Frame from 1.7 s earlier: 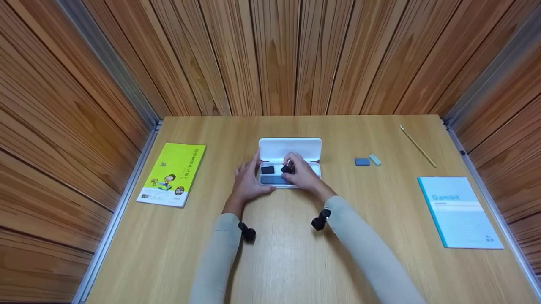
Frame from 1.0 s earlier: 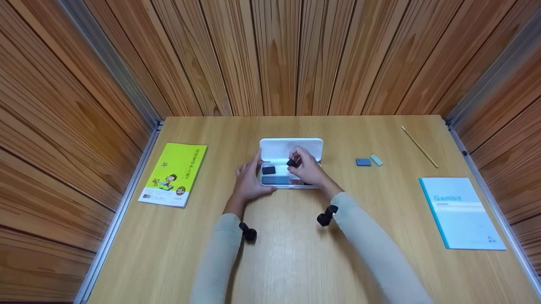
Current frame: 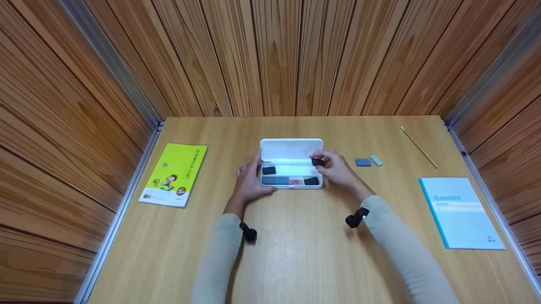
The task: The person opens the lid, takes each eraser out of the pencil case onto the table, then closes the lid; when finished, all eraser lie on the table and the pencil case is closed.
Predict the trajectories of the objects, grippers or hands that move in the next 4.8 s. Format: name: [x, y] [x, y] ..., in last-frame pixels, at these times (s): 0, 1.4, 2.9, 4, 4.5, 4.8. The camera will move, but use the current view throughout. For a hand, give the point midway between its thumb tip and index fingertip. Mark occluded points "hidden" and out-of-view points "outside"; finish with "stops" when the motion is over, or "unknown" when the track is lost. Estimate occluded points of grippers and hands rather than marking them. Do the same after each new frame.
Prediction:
black eraser: [318, 162] [390, 158] hidden [387, 161] stops
right hand: [317, 163] [389, 158] [378, 161] [326, 164] [302, 165] [294, 166]

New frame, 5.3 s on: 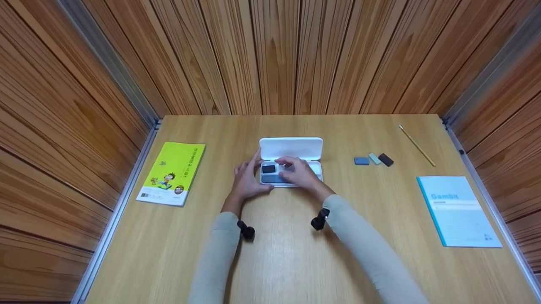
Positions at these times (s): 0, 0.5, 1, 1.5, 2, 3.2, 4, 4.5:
black eraser: [269, 169] [269, 169] [269, 169] [269, 170] [270, 169] [274, 168] [278, 165] [294, 164]
right hand: [281, 167] [277, 168] [276, 169] [273, 169] [271, 170] [274, 169] [279, 166] [295, 165]

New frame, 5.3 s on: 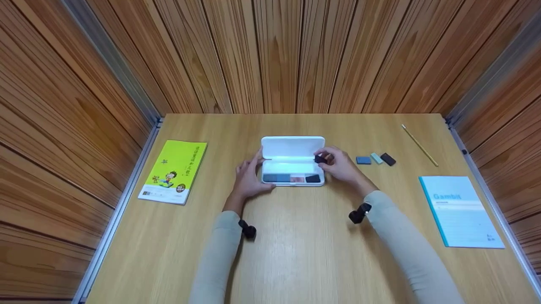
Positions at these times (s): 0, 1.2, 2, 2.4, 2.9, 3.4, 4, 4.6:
black eraser: [320, 160] [349, 152] [343, 152] stops
right hand: [321, 160] [350, 153] [348, 152] [346, 154] [337, 162] [327, 171] [320, 176] [319, 179]

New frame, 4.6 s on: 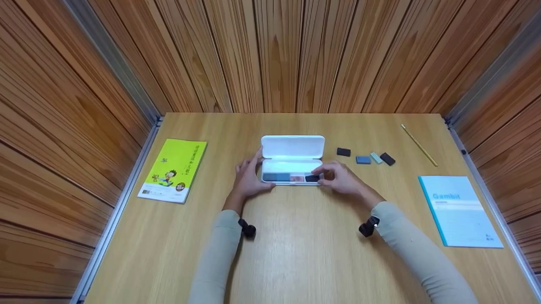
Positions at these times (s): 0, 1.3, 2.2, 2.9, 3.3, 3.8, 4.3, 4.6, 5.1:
black eraser: [312, 178] [314, 178] [318, 175] [321, 171] [331, 169] [353, 168] [372, 169] [380, 170] [382, 170]
right hand: [319, 178] [313, 181] [317, 177] [321, 172] [332, 170] [351, 169] [369, 170] [378, 170] [381, 169]

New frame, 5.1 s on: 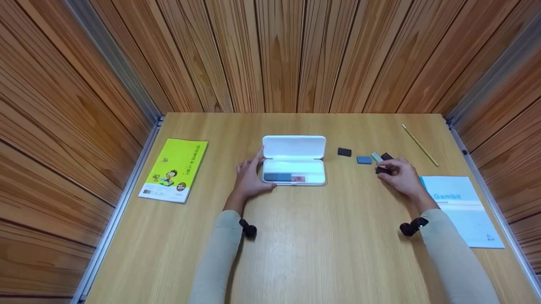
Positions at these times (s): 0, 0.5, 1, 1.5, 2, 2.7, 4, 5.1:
right hand: [382, 170] [381, 169] [369, 169] [352, 171] [332, 175] [308, 179] [300, 180] [297, 181]

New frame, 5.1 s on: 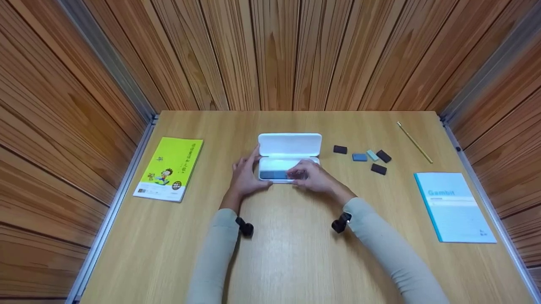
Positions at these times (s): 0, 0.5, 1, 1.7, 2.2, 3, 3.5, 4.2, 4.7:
pink eraser: [295, 175] [294, 175] [294, 173] [295, 170] [305, 167] [334, 169] [352, 168] [360, 169] [358, 169]
right hand: [293, 179] [293, 180] [297, 174] [299, 171] [309, 168] [338, 168] [357, 168] [365, 169] [365, 168]

